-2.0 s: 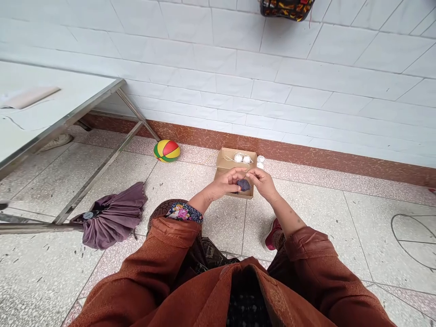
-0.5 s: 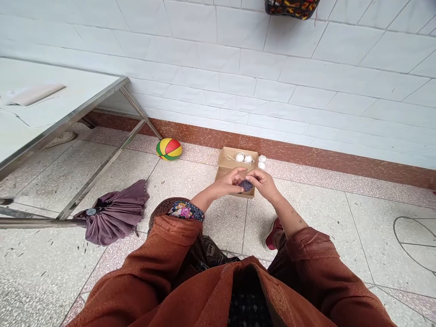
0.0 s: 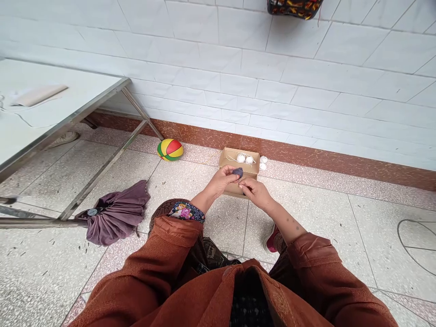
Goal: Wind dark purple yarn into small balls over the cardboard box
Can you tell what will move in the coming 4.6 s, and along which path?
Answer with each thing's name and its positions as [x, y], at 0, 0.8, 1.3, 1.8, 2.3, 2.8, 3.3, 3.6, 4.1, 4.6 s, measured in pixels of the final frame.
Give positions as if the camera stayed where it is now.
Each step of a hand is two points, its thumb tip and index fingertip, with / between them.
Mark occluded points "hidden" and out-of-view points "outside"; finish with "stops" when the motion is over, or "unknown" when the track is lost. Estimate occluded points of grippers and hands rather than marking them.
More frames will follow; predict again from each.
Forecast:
dark purple yarn ball: [238, 173] [238, 171] [247, 186] [237, 174] [246, 182] [237, 171] [248, 183] [238, 173] [245, 184] [235, 171]
left hand: [239, 177]/[237, 171] [240, 176]/[238, 169] [248, 192]/[248, 181] [242, 179]/[239, 173] [246, 186]/[247, 176] [238, 177]/[238, 168] [246, 189]/[246, 179] [239, 178]/[237, 170] [245, 190]/[244, 179] [237, 176]/[233, 168]
right hand: [240, 186]/[238, 189] [240, 185]/[239, 189] [252, 171]/[251, 176] [241, 187]/[240, 190] [249, 173]/[250, 179] [237, 189]/[235, 192] [247, 176]/[246, 181] [239, 186]/[237, 188] [248, 172]/[248, 178] [235, 191]/[235, 194]

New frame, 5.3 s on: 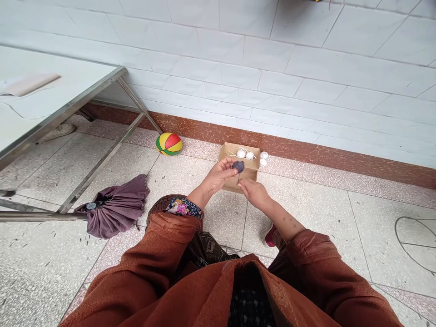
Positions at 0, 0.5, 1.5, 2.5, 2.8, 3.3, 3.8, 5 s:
dark purple yarn ball: [238, 166] [245, 182] [244, 173] [240, 171] [238, 173] [241, 172] [238, 174] [245, 176]
left hand: [238, 172]/[236, 163] [245, 188]/[245, 177] [243, 180]/[242, 166] [240, 177]/[240, 167] [239, 179]/[238, 170] [242, 179]/[244, 168] [238, 182]/[241, 173] [244, 183]/[248, 169]
right hand: [238, 185]/[237, 187] [250, 169]/[248, 175] [249, 170]/[247, 177] [241, 181]/[239, 183] [240, 185]/[238, 188] [244, 176]/[243, 180] [242, 181]/[240, 183] [251, 171]/[251, 175]

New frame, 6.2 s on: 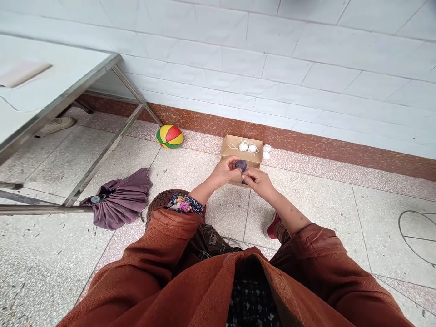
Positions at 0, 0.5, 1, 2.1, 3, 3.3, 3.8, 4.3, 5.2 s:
dark purple yarn ball: [240, 165] [248, 175] [235, 168] [242, 202] [237, 215] [246, 227] [240, 223] [243, 205] [249, 213]
left hand: [242, 172]/[243, 163] [247, 183]/[252, 166] [237, 173]/[237, 165] [245, 206]/[250, 195] [246, 225]/[242, 205] [250, 238]/[247, 220] [238, 228]/[242, 213] [248, 220]/[245, 198] [252, 223]/[250, 203]
right hand: [243, 177]/[243, 180] [254, 163]/[254, 168] [239, 180]/[237, 182] [245, 192]/[249, 196] [244, 225]/[241, 226] [247, 214]/[248, 215] [245, 221]/[243, 222] [249, 219]/[246, 219] [248, 203]/[247, 205]

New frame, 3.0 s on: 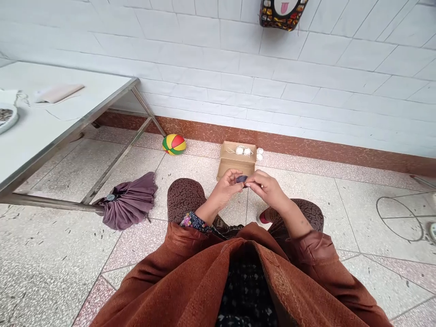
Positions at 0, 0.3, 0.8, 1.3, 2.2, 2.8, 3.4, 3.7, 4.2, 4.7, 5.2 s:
dark purple yarn ball: [241, 181] [248, 189] [243, 186] [244, 177] [249, 182] [237, 174] [246, 184] [237, 176] [248, 187] [238, 180] [245, 185]
left hand: [248, 186]/[243, 176] [251, 194]/[248, 187] [243, 187]/[244, 182] [248, 186]/[245, 173] [252, 187]/[249, 177] [241, 177]/[239, 170] [246, 188]/[247, 174] [240, 180]/[238, 171] [248, 194]/[248, 174] [243, 185]/[241, 175] [247, 191]/[248, 177]
right hand: [246, 185]/[244, 188] [248, 180]/[249, 184] [247, 191]/[245, 193] [249, 180]/[247, 183] [248, 171]/[247, 175] [239, 187]/[239, 191] [248, 176]/[248, 181] [239, 187]/[240, 192] [248, 173]/[248, 177] [243, 189]/[242, 191] [247, 179]/[247, 184]

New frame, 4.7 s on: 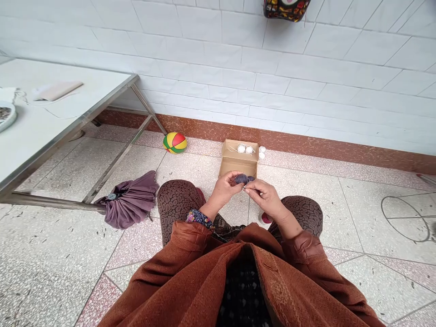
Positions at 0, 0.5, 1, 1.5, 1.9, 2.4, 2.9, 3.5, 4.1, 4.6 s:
dark purple yarn ball: [240, 180] [248, 185] [241, 181] [242, 177] [238, 180] [240, 177] [245, 187] [237, 178] stops
left hand: [246, 186]/[243, 175] [250, 192]/[251, 177] [245, 187]/[241, 170] [242, 182]/[243, 174] [242, 185]/[238, 176] [243, 183]/[240, 173] [248, 196]/[247, 183] [242, 184]/[236, 175] stops
right hand: [246, 190]/[244, 192] [250, 179]/[250, 184] [247, 187]/[245, 189] [243, 182]/[244, 186] [243, 186]/[241, 190] [243, 180]/[243, 185] [247, 177]/[247, 181] [243, 192]/[243, 195] [244, 176]/[244, 180] [244, 185]/[242, 188]

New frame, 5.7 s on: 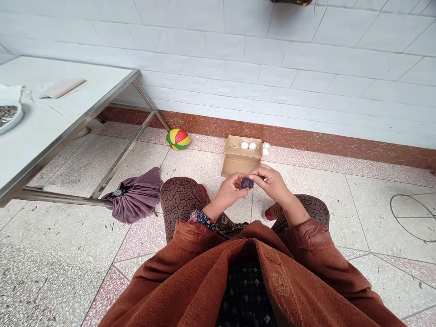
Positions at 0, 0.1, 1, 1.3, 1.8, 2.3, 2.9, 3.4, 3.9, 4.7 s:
dark purple yarn ball: [247, 183] [251, 184] [250, 186] [248, 183] [243, 180] [248, 184] [243, 180] [250, 186] [242, 180] [239, 177]
left hand: [250, 191]/[248, 179] [253, 193]/[251, 180] [253, 193]/[252, 182] [253, 191]/[252, 175] [249, 186]/[245, 176] [251, 187]/[251, 175] [245, 182]/[243, 174] [250, 191]/[249, 172] [245, 186]/[245, 175] [241, 184]/[236, 172]
right hand: [249, 175]/[249, 180] [250, 171]/[250, 176] [252, 171]/[252, 176] [251, 177]/[251, 181] [247, 189]/[247, 193] [250, 175]/[253, 180] [246, 187]/[248, 191] [250, 173]/[250, 179] [248, 185]/[247, 188] [246, 194]/[246, 197]

